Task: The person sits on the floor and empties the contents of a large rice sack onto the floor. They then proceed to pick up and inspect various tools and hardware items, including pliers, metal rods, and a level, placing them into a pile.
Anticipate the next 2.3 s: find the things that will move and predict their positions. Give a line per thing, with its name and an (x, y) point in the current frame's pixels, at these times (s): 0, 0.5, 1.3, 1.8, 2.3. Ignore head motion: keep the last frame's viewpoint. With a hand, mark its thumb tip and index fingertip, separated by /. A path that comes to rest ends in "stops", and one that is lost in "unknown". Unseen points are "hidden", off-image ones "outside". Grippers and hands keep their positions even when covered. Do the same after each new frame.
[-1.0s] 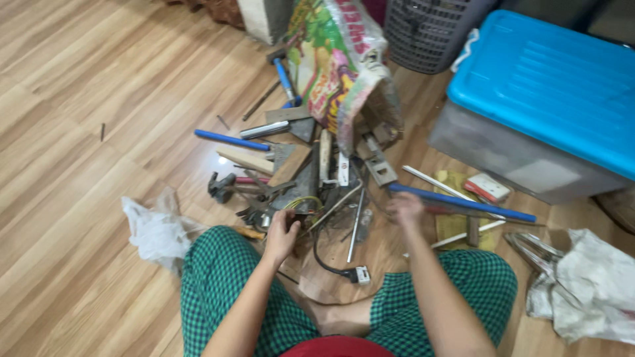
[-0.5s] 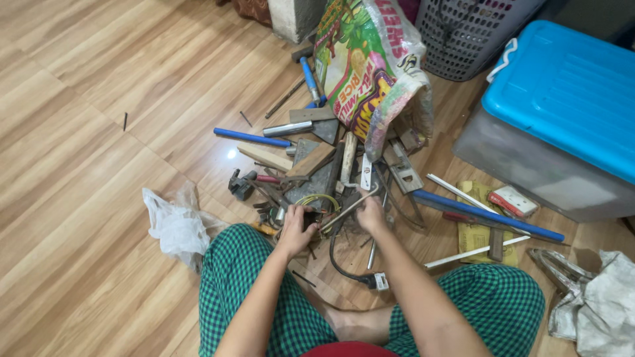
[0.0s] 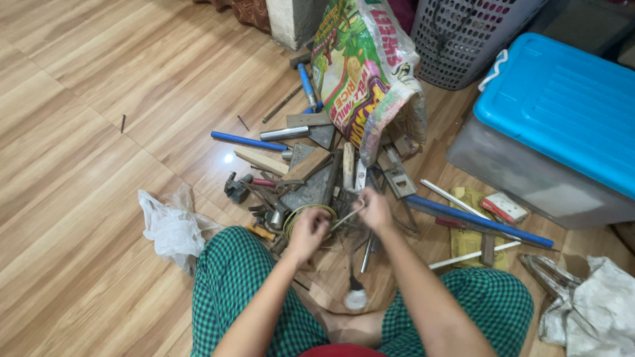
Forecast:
black cable with white plug: (353, 278) (413, 220) (420, 260) hidden hidden
wooden-handled masonry trowel: (348, 186) (388, 179) (338, 150) (330, 154) (402, 191)
bent metal rod: (344, 219) (347, 233) (347, 233) (347, 233) hidden
coil of yellow wire: (308, 220) (326, 230) stops
left hand: (327, 222)/(326, 214) (338, 179)/(353, 155) (319, 186)/(303, 176) (316, 178)/(311, 175) (386, 193)/(385, 183)
right hand: (356, 203)/(363, 199) (406, 181)/(410, 165) (410, 257)/(408, 252) (405, 213)/(407, 211) (369, 222)/(370, 203)

